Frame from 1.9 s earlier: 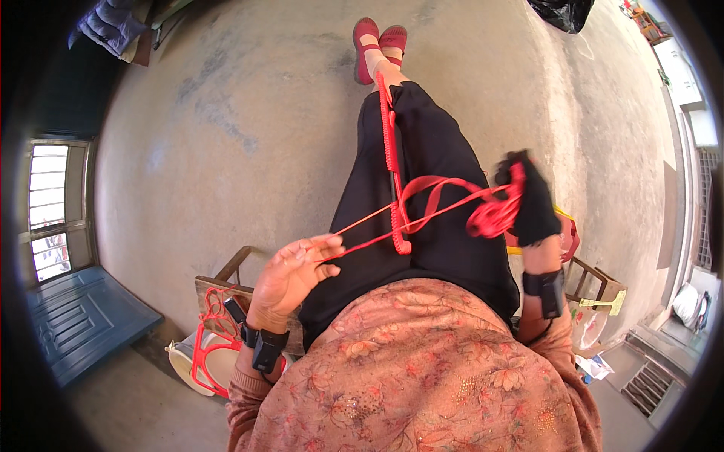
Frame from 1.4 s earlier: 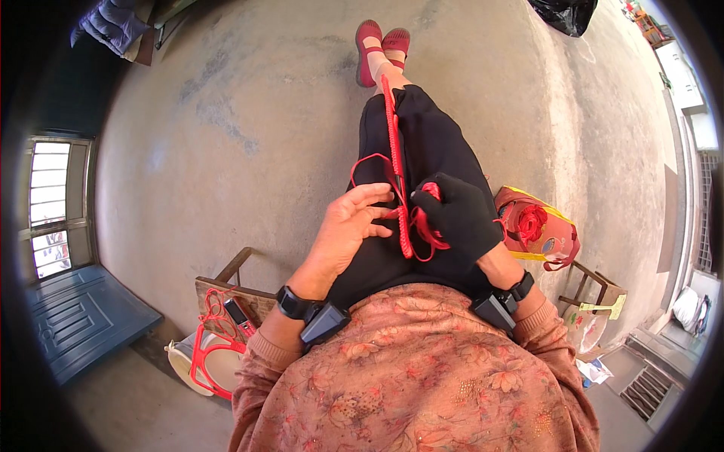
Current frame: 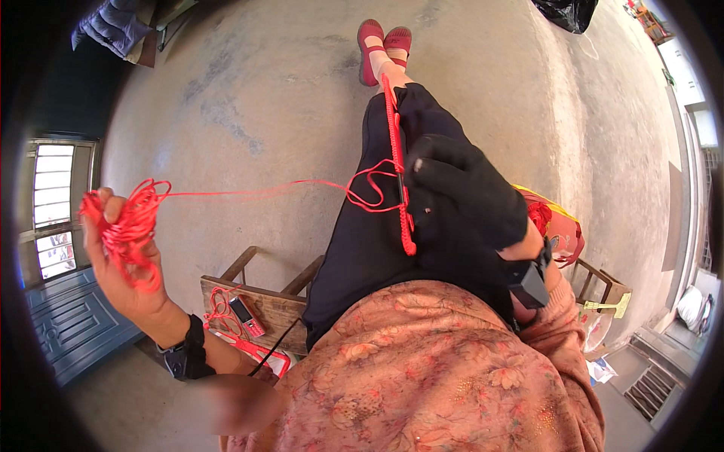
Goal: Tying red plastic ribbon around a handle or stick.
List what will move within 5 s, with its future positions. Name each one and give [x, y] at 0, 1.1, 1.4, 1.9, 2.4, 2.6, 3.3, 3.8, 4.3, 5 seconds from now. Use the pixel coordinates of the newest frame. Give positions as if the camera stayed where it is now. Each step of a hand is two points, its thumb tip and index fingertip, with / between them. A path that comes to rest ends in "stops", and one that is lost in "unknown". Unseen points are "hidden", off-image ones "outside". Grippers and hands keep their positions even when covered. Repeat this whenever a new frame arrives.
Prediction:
bundle of red plastic ribbon: [124, 224] [368, 194] [458, 185] [505, 186] [491, 194] [445, 294] [432, 290] [447, 217] [428, 293] [435, 156]
left hand: [82, 221]/[92, 200] [361, 190]/[374, 170] [407, 178]/[421, 153] [431, 227]/[430, 228] [454, 256]/[451, 255] [441, 245]/[439, 242] [428, 252]/[427, 255] [423, 251]/[420, 257] [411, 244]/[410, 248] [401, 216]/[410, 218]
right hand: [413, 185]/[405, 179] [388, 224]/[392, 183] [461, 212]/[455, 180] [507, 195]/[499, 180] [488, 223]/[497, 193] [466, 274]/[459, 246] [457, 282]/[445, 262] [461, 238]/[454, 213] [450, 279]/[436, 263] [442, 186]/[444, 168]

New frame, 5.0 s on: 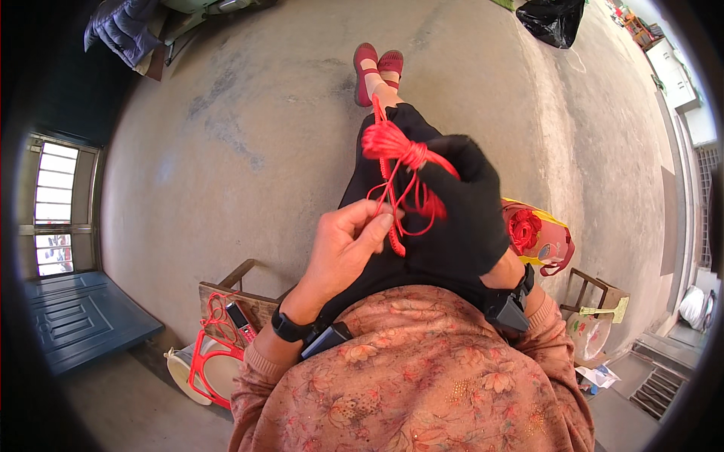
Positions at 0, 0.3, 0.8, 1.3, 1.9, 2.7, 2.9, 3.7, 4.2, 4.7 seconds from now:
bundle of red plastic ribbon: [412, 156] [401, 248] [323, 223] [349, 216] [347, 214] [503, 253] [514, 238] [398, 252] [394, 254] [398, 262]
left hand: [385, 213]/[395, 217] [361, 200]/[367, 202] [275, 174]/[319, 200] [373, 218]/[364, 199] [347, 220]/[345, 205] [332, 177]/[381, 171] [289, 192]/[342, 185] [349, 227]/[355, 235] [380, 200]/[388, 211] [378, 218]/[385, 228]
right hand: [419, 181]/[420, 167] [417, 238]/[407, 223] [383, 202]/[380, 182] [433, 186]/[425, 194] [428, 189]/[425, 178] [534, 206]/[501, 188] [535, 189]/[502, 182] [382, 262]/[387, 236] [390, 257]/[386, 231] [396, 263]/[389, 234]

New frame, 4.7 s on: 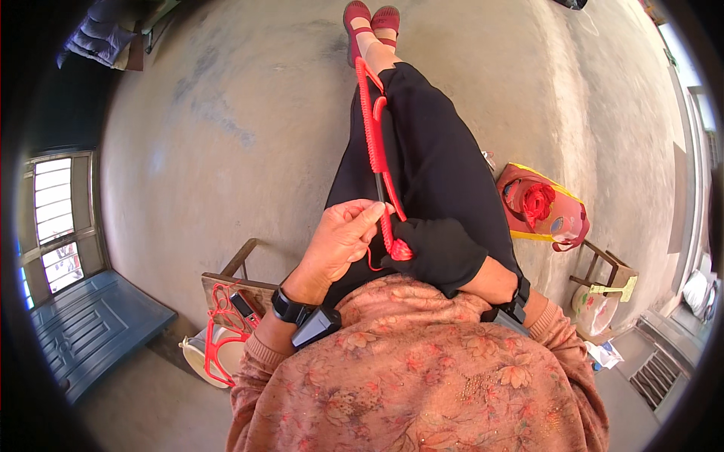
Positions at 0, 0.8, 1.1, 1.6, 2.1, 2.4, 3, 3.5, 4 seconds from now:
bundle of red plastic ribbon: [402, 250] [484, 184] [416, 198] [364, 196] [174, 234] [379, 209] [362, 214] [471, 174] [430, 230]
left hand: [376, 203]/[385, 213] [333, 195]/[356, 184] [374, 211]/[383, 197] [367, 198]/[363, 187] [134, 217]/[169, 178] [394, 225]/[375, 193] [366, 218]/[357, 201] [367, 208]/[384, 167] [289, 227]/[318, 219]
right hand: [399, 251]/[390, 220] [482, 182]/[484, 157] [441, 201]/[438, 185] [409, 204]/[407, 173] [388, 192]/[384, 190] [453, 214]/[449, 222] [410, 201]/[402, 180] [472, 186]/[474, 169] [416, 199]/[409, 202]

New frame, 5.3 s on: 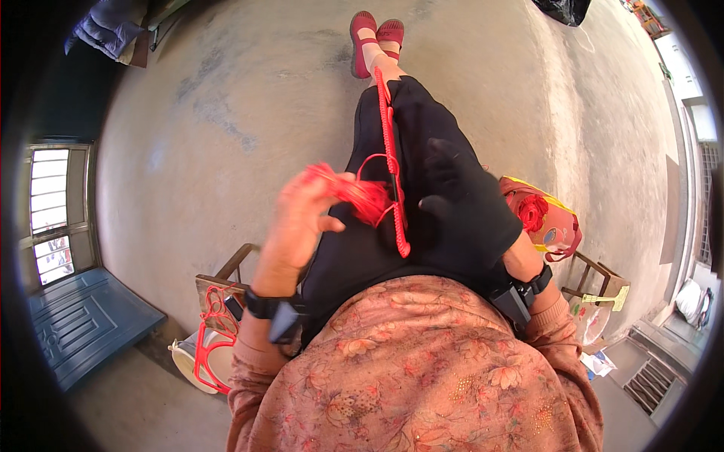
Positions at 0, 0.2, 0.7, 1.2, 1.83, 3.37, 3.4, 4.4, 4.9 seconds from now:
bundle of red plastic ribbon: [351, 192] [281, 194] [364, 216] [308, 180] [433, 193] [390, 210] [384, 210] [355, 208] [361, 218]
left hand: [320, 178]/[332, 172] [215, 167]/[250, 145] [381, 218]/[362, 186] [317, 187]/[303, 158] [372, 200]/[374, 169] [392, 219]/[390, 202] [391, 219]/[389, 202] [375, 212]/[354, 173] [362, 215]/[351, 189]
right hand: [425, 211]/[426, 145] [402, 188]/[404, 120] [452, 211]/[451, 226] [455, 175]/[449, 160] [453, 199]/[450, 181] [403, 204]/[398, 195] [403, 204]/[398, 194] [452, 194]/[443, 205] [461, 169]/[457, 150]

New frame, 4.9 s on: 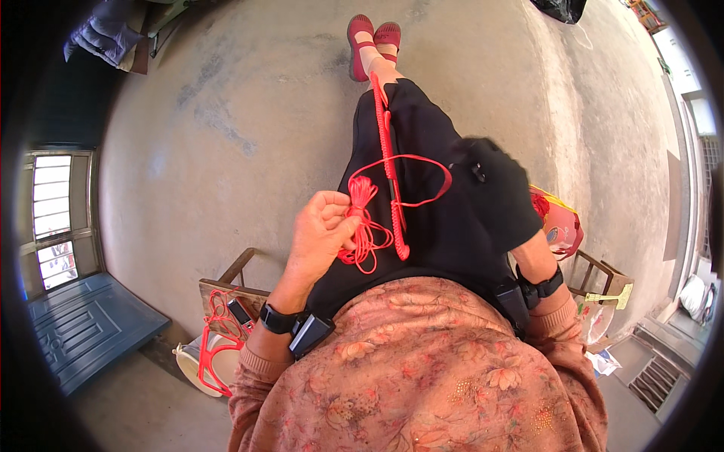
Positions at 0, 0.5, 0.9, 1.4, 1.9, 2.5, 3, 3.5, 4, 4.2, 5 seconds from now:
bundle of red plastic ribbon: [359, 220] [406, 202] [520, 306] [426, 231] [426, 216] [352, 197] [244, 189] [376, 223] [313, 183] [349, 201] [524, 267]
left hand: [359, 218]/[348, 192] [377, 199]/[370, 165] [341, 164]/[395, 155] [327, 269]/[337, 281] [371, 204]/[382, 189] [335, 186]/[340, 178] [217, 204]/[218, 173] [396, 222]/[381, 202] [313, 186]/[300, 162] [352, 203]/[345, 192] [349, 173]/[400, 161]
right hand: [456, 170]/[452, 151] [437, 201]/[440, 184] [577, 261]/[554, 227] [421, 210]/[414, 211] [440, 224]/[436, 204] [421, 195]/[428, 158] [423, 165]/[417, 179] [443, 223]/[444, 214] [406, 211]/[409, 200] [409, 222]/[412, 198] [570, 236]/[534, 193]

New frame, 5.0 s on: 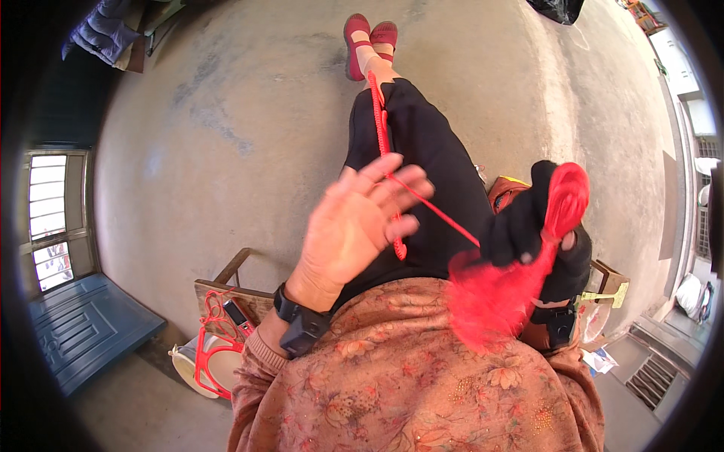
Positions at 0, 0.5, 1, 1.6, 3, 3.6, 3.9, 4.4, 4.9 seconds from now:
bundle of red plastic ribbon: [526, 266] [420, 227] [401, 237] [401, 249] [402, 211] [321, 183] [354, 194] [304, 196] [227, 200]
left hand: [351, 171]/[401, 160] [317, 264]/[328, 275] [378, 186]/[386, 194] [378, 210]/[383, 214] [383, 230]/[375, 206] [304, 182]/[307, 160] [348, 231]/[344, 189] [278, 188]/[289, 169] [225, 181]/[239, 169]
right hand: [572, 235]/[536, 193] [406, 206]/[395, 214] [390, 263]/[397, 227] [398, 271]/[397, 235] [412, 213]/[409, 189] [424, 197]/[434, 150] [371, 217]/[363, 192] [390, 196]/[390, 162] [430, 176]/[425, 196]

